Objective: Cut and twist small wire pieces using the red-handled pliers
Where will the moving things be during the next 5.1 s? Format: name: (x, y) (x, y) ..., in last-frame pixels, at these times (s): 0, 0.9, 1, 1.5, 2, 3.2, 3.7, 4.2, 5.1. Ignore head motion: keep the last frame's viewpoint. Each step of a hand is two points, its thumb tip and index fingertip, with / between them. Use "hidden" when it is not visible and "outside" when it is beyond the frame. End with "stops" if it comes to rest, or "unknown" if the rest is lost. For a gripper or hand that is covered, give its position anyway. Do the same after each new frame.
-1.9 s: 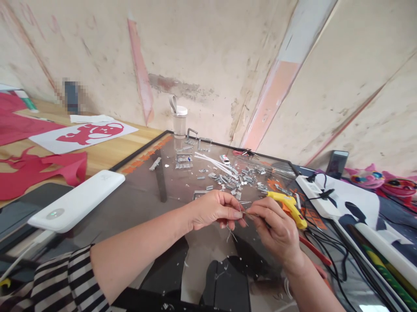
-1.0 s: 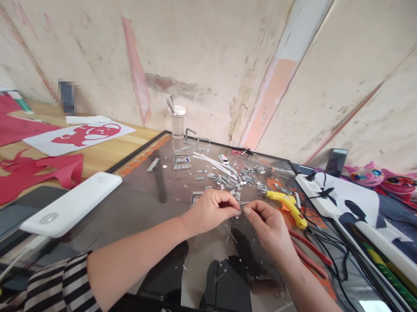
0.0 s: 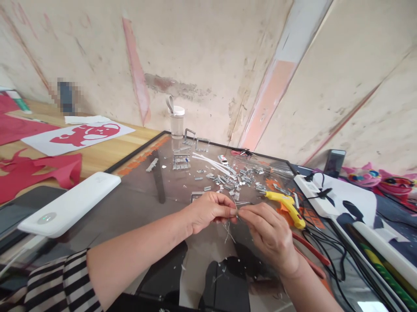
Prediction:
thin silver wire piece: (237, 211) (239, 207) (240, 208) (239, 211) (241, 211) (243, 205) stops
left hand: (240, 212)/(234, 212) (240, 213)/(240, 217) (240, 213)/(238, 215) (240, 214)/(234, 213) (244, 216)/(238, 215) (242, 211)/(240, 208) (240, 207)/(239, 208) (240, 202)/(240, 210) (241, 203)/(239, 208)
right hand: (250, 219)/(237, 215) (243, 206)/(241, 207) (249, 204)/(245, 201) (256, 215)/(242, 208) (252, 216)/(244, 214) (248, 206)/(248, 207) (244, 205)/(243, 207) stops

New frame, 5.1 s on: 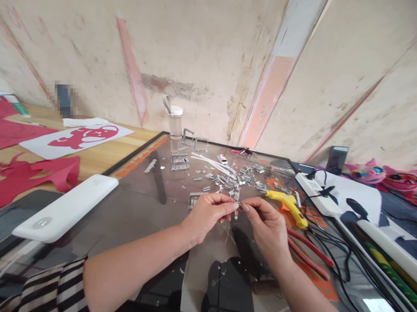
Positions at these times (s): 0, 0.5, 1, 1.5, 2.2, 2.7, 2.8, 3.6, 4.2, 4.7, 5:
left hand: (240, 204)/(238, 209) (239, 205)/(237, 207) (238, 204)/(235, 208) (236, 203)/(236, 206) (237, 204)/(235, 208) (236, 202)/(231, 204) (235, 201)/(230, 204) (234, 205)/(230, 208) stops
right hand: (244, 206)/(242, 206) (243, 207)/(241, 208) (242, 207)/(238, 208) (241, 205)/(238, 209) (239, 204)/(237, 215) (243, 209)/(239, 201) (243, 210)/(237, 204) (240, 213)/(233, 208) (241, 213)/(235, 211) (237, 209)/(238, 213) (240, 206)/(240, 212)

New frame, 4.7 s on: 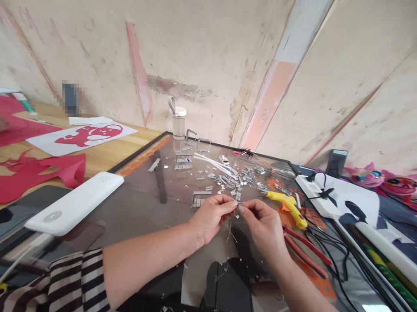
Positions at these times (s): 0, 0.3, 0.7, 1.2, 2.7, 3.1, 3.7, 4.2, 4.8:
left hand: (240, 203)/(235, 206) (239, 201)/(235, 205) (235, 200)/(232, 203) (238, 202)/(233, 207) (242, 208)/(245, 207) (240, 207)/(243, 209) (241, 207)/(242, 211) (245, 214)/(245, 221) (247, 214)/(246, 224)
right hand: (240, 207)/(241, 211) (243, 205)/(243, 210) (250, 211)/(240, 204) (247, 212)/(240, 208) (250, 207)/(246, 208) (248, 208)/(245, 209) (247, 207)/(244, 202) (245, 208)/(246, 210) (247, 208)/(248, 210)

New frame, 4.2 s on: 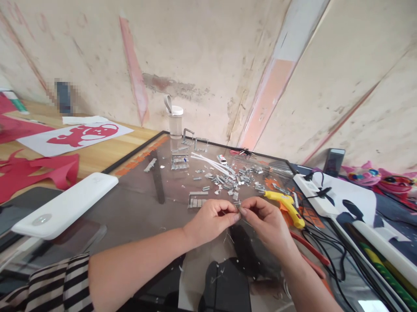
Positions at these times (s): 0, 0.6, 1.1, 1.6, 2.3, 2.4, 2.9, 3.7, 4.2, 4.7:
right hand: (242, 209)/(242, 210) (243, 208)/(244, 211) (246, 209)/(245, 208) (249, 210)/(245, 210) (242, 212)/(249, 223) (242, 211)/(247, 222) (248, 212)/(242, 205) (247, 213)/(245, 218) (250, 209)/(247, 206) (251, 214)/(245, 208)

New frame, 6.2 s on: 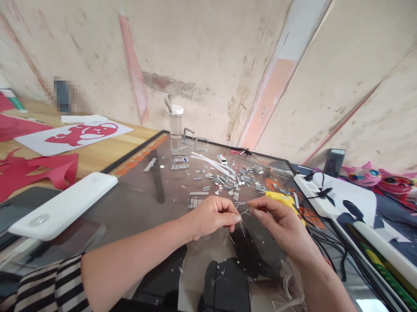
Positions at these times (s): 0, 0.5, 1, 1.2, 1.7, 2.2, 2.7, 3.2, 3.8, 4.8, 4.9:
thin silver wire piece: (240, 214) (241, 217) (243, 215) (242, 215) (241, 216) (242, 218) (239, 214) (240, 217) (242, 217) (243, 203) (241, 202)
left hand: (243, 218)/(238, 224) (244, 223)/(237, 227) (240, 220)/(241, 228) (242, 219)/(238, 226) (244, 220)/(238, 225) (244, 223)/(238, 228) (240, 217)/(237, 223) (242, 220)/(234, 224) (243, 223)/(239, 229) (239, 207)/(240, 197) (239, 207)/(239, 200)
right hand: (254, 212)/(249, 209) (250, 216)/(245, 216) (248, 212)/(252, 223) (253, 207)/(248, 207) (253, 215)/(247, 211) (253, 216)/(249, 220) (251, 213)/(248, 215) (254, 218)/(247, 214) (252, 215)/(253, 225) (254, 201)/(252, 199) (251, 202)/(250, 200)

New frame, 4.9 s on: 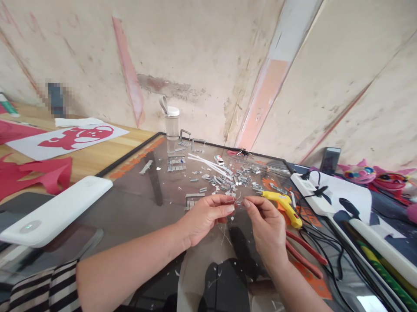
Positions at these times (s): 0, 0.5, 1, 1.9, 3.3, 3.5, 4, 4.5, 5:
left hand: (234, 208)/(235, 200) (232, 203)/(233, 204) (234, 204)/(230, 209) (233, 207)/(230, 213) (235, 210)/(229, 215) (232, 210)/(230, 217) (233, 203)/(226, 210) (237, 210)/(228, 217) (236, 209)/(231, 215)
right hand: (247, 202)/(246, 201) (234, 208)/(234, 208) (241, 208)/(240, 201) (239, 208)/(238, 212) (241, 210)/(242, 218) (239, 209)/(242, 218) (247, 211)/(241, 202) (246, 216)/(240, 213) (244, 211)/(242, 216)

